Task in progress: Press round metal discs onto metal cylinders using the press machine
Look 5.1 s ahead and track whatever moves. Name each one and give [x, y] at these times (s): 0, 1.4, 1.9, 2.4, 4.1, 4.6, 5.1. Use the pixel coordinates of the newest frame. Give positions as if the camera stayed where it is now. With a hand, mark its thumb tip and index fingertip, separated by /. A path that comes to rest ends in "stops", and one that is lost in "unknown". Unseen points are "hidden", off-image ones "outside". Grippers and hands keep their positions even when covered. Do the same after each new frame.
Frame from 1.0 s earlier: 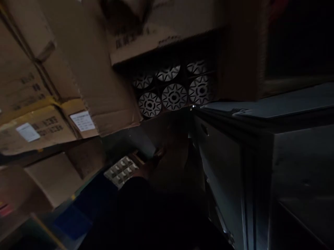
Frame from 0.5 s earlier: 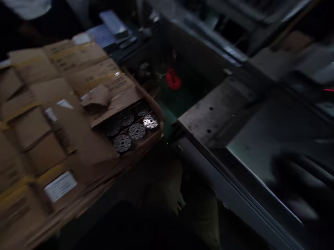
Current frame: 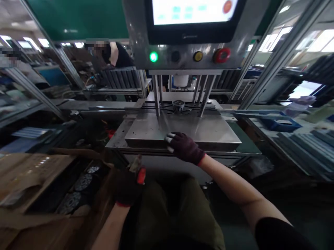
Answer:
black marker pen: hidden [255, 115] [249, 123] [245, 129] hidden [196, 118] [197, 116]
left hand: [144, 166]/[143, 154] [237, 129]/[232, 120] [246, 136]/[240, 140] [229, 128]/[231, 129] unknown
right hand: [169, 146]/[166, 139] [241, 118]/[235, 117] unknown

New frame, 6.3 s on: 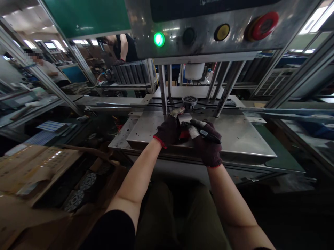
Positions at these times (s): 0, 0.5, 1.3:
black marker pen: [202, 131] [207, 134] [214, 132]
right hand: [190, 127]/[189, 123] [192, 126]/[192, 124] [201, 124]/[200, 123]

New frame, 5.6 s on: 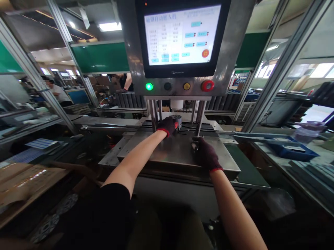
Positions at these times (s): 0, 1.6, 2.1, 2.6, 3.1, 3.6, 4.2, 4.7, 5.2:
left hand: [176, 122]/[175, 121] [173, 128]/[173, 123] [176, 145]/[177, 141] stops

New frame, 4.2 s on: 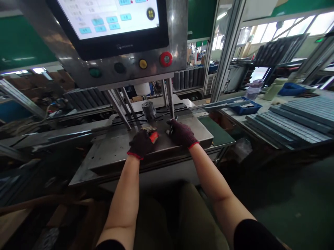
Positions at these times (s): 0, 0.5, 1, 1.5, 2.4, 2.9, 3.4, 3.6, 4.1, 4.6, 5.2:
left hand: [154, 134]/[155, 130] [156, 135]/[157, 131] [157, 134]/[157, 130] [154, 131]/[152, 121] [140, 97]/[136, 84] [150, 134]/[151, 132] stops

